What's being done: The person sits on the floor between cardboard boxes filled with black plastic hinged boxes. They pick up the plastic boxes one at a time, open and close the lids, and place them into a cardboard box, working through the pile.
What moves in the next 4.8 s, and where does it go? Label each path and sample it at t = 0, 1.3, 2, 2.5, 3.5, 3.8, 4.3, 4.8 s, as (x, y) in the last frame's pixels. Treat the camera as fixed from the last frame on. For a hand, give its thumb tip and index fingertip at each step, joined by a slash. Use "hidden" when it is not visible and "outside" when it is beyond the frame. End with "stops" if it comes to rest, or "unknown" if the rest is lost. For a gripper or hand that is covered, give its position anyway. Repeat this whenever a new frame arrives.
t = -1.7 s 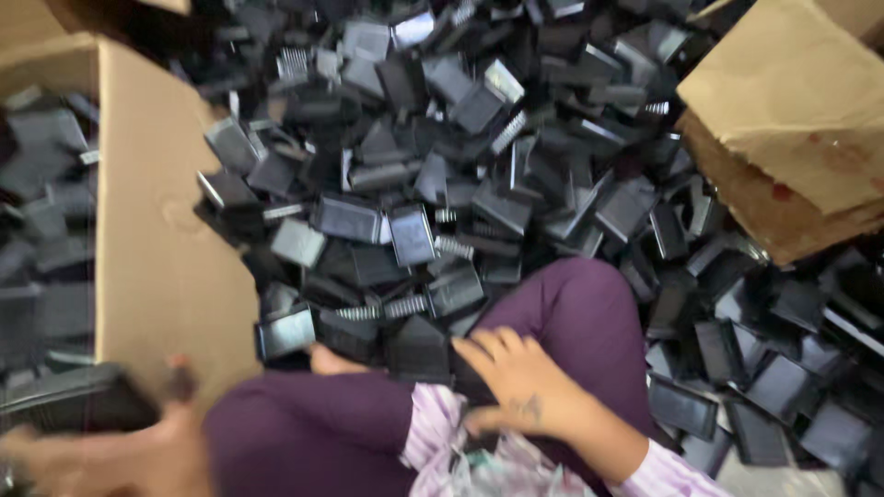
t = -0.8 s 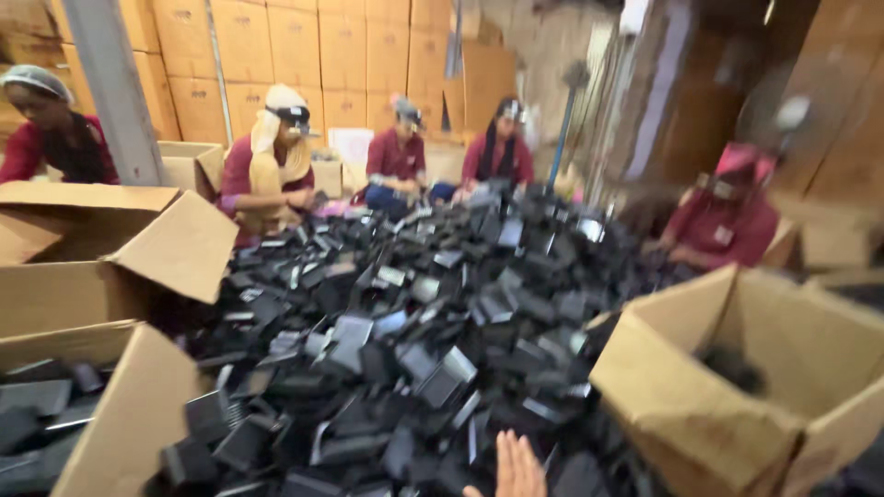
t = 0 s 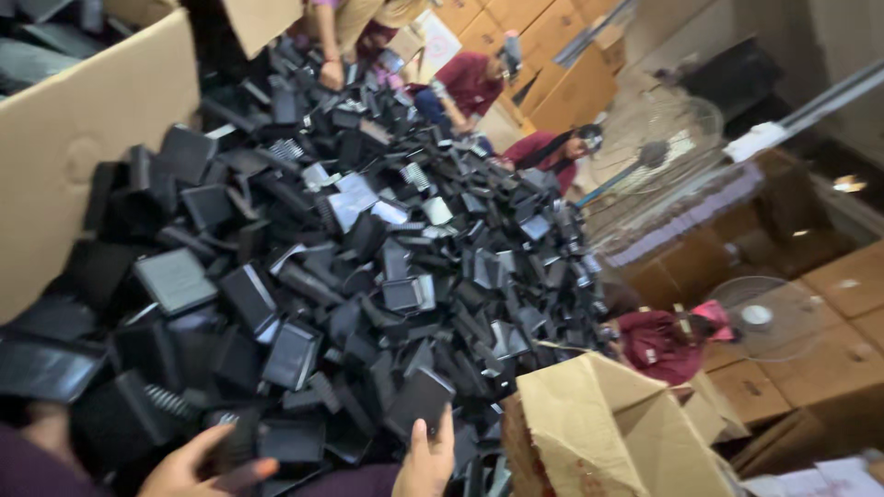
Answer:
black plastic box: (418, 403) outside hidden hidden hidden hidden hidden hidden
black plastic box: hidden outside (195, 486) (168, 487) outside outside hidden hidden
black plastic box: hidden hidden hidden hidden hidden hidden (401, 486) outside
left hand: (321, 421)/(331, 385) (17, 395)/outside outside/(191, 445) (156, 452)/(153, 410) outside/(181, 492) outside (275, 418)/(251, 385) outside/(232, 460)
right hand: (407, 390)/(428, 357) outside outside (377, 354)/(395, 346) outside (308, 360)/(351, 327) (383, 491)/(420, 462) outside

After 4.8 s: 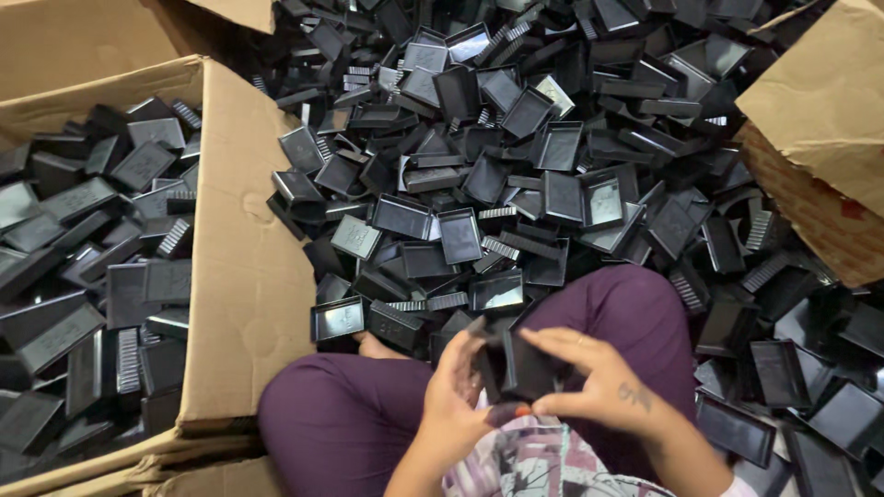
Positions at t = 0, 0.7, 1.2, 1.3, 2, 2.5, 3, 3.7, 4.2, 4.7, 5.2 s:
black plastic box: (522, 366) (485, 415) (45, 342) hidden hidden hidden hidden hidden hidden hidden hidden
black plastic box: hidden hidden hidden hidden (521, 340) (537, 339) (483, 355) (55, 339) hidden hidden hidden
black plastic box: hidden hidden hidden hidden hidden hidden hidden hidden (482, 302) (490, 351) (137, 304)
left hand: (519, 410)/(472, 320) (478, 462)/(465, 375) (245, 303)/(136, 314) (254, 294)/(198, 284) (442, 287)/(414, 270) (457, 366)/(397, 310) (478, 393)/(417, 316) (265, 311)/(157, 310) (501, 309)/(477, 281) (496, 345)/(503, 328) (259, 275)/(107, 317)
right hand: (546, 409)/(535, 335) (521, 464)/(506, 389) (402, 329)/(389, 288) (403, 321)/(387, 273) (528, 361)/(532, 309) (548, 364)/(537, 317) (511, 406)/(508, 355) (545, 418)/(526, 345) (538, 369)/(549, 305) (504, 374)/(498, 314) (495, 354)/(477, 294)

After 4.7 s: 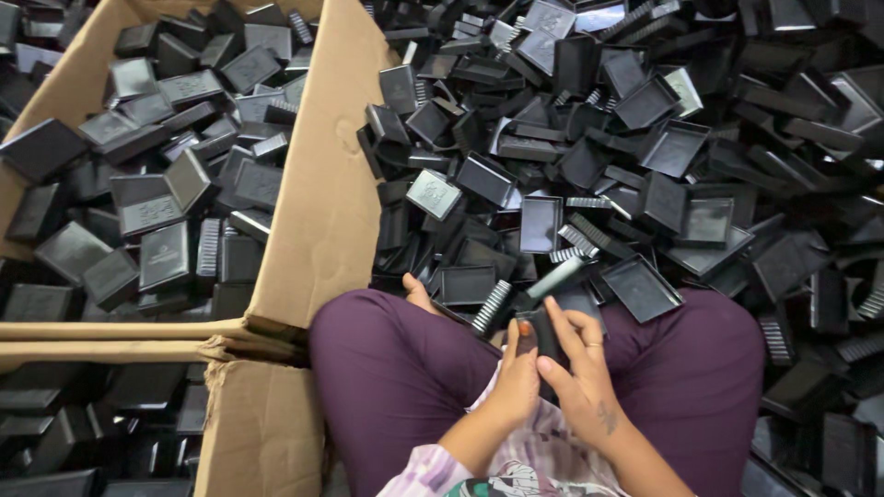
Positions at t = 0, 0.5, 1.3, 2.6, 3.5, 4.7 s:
black plastic box: (539, 338) (227, 198) (185, 207) stops
black plastic box: hidden hidden (514, 280) (548, 315) (590, 309) (565, 353)
left hand: (541, 335)/(551, 320) (334, 202)/(198, 203) (511, 316)/(507, 250) (534, 310)/(501, 278) (504, 335)/(498, 312) (548, 349)/(550, 268)
right hand: (544, 365)/(553, 305) (539, 342)/(538, 279) (567, 306)/(560, 260) (558, 339)/(592, 286) (580, 337)/(607, 287) (582, 390)/(569, 324)

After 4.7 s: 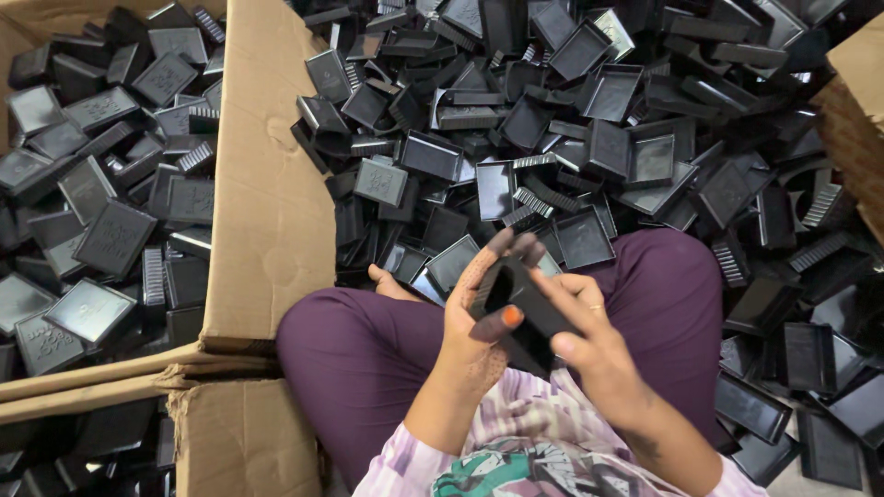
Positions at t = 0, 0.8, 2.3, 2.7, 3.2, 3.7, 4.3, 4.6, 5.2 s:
black plastic box: (522, 315) (133, 255) (132, 262) (132, 262) (132, 262) (132, 262) (132, 262) hidden hidden
black plastic box: hidden (574, 236) (497, 303) (547, 389) (221, 154) hidden hidden hidden hidden
black plastic box: hidden hidden hidden hidden hidden (472, 259) (485, 311) (182, 194) (118, 274)
left hand: (510, 314)/(506, 234) (288, 231)/(229, 205) (514, 330)/(487, 293) (552, 406)/(557, 351) (400, 263)/(373, 228) (499, 268)/(472, 235) (516, 323)/(484, 281) (246, 195)/(159, 202) (393, 237)/(359, 203)
right hand: (554, 347)/(534, 285) (569, 251)/(602, 213) (522, 351)/(514, 304) (536, 357)/(534, 351) (519, 352)/(524, 311) (538, 318)/(548, 261) (514, 361)/(500, 287) (518, 338)/(538, 284) (525, 347)/(531, 312)

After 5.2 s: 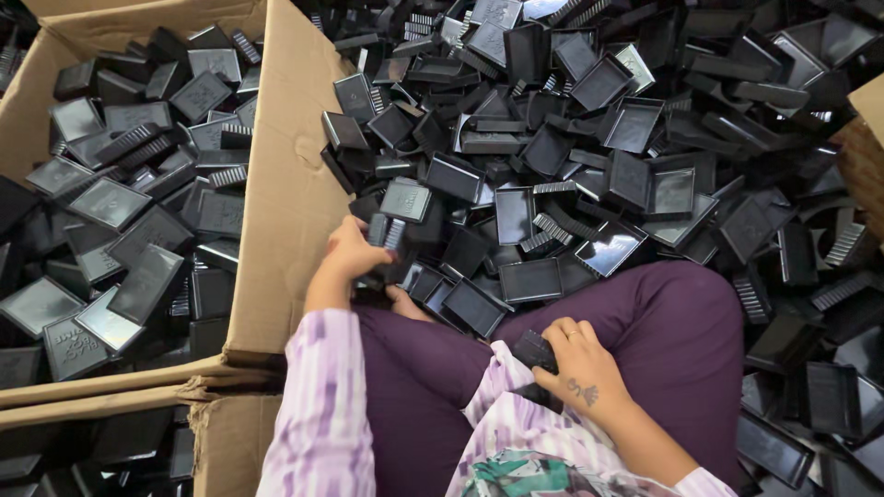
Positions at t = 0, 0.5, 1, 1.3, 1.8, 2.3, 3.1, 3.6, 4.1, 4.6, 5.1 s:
black plastic box: (536, 352) (535, 340) (57, 247) hidden hidden hidden hidden hidden hidden hidden hidden
black plastic box half: (384, 237) (488, 316) hidden hidden hidden hidden hidden hidden hidden hidden hidden
black plastic box: hidden hidden hidden (547, 346) (569, 321) (519, 347) (569, 421) (292, 265) hidden hidden hidden
black plastic box half: hidden hidden hidden hidden (446, 265) (479, 342) hidden hidden hidden hidden hidden
black plastic box: hidden hidden hidden hidden hidden hidden hidden hidden (484, 275) (454, 299) (479, 309)
left hand: (410, 256)/(378, 221) (469, 349)/(464, 313) (235, 227)/(187, 221) (416, 270)/(369, 242) (442, 293)/(428, 235) (487, 370)/(473, 304) (568, 400)/(565, 362) (229, 248)/(278, 227) (392, 251)/(402, 245) (424, 267)/(439, 244) (462, 284)/(498, 281)
right hand: (538, 372)/(544, 336) (527, 352)/(544, 334) (527, 365)/(541, 309) (551, 374)/(562, 307) (553, 354)/(577, 288) (520, 384)/(530, 308) (574, 381)/(563, 376) (434, 271)/(443, 230) (472, 285)/(482, 259) (444, 305)/(469, 258) (470, 292)/(483, 273)

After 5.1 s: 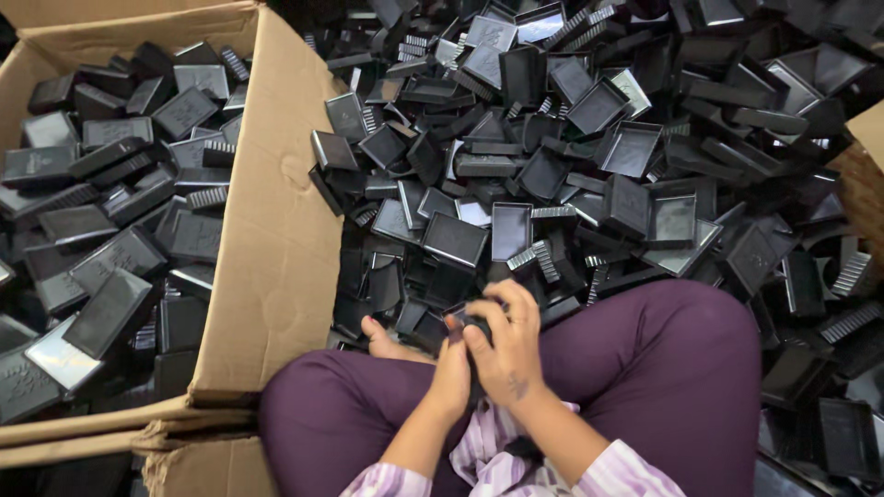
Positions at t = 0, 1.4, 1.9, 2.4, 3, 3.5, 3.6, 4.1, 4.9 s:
black plastic box: (474, 338) (506, 412) (150, 262) (101, 316) stops
black plastic box: hidden hidden hidden (470, 327) (456, 315) (459, 338) (461, 335) (465, 338) (443, 348)
left hand: (455, 311)/(492, 307) (497, 428)/(488, 383) (253, 261)/(65, 276) (427, 278)/(380, 268) (431, 321)/(414, 280) (443, 330)/(458, 306) (432, 329)/(462, 313) (462, 353)/(441, 300) (448, 338)/(430, 309)
right hand: (464, 321)/(478, 300) (565, 326)/(515, 360) (462, 320)/(479, 295) (479, 343)/(485, 318) (468, 337)/(460, 284) (465, 370)/(463, 299) (463, 382)/(460, 301) (485, 384)/(465, 305) (450, 397)/(450, 349)

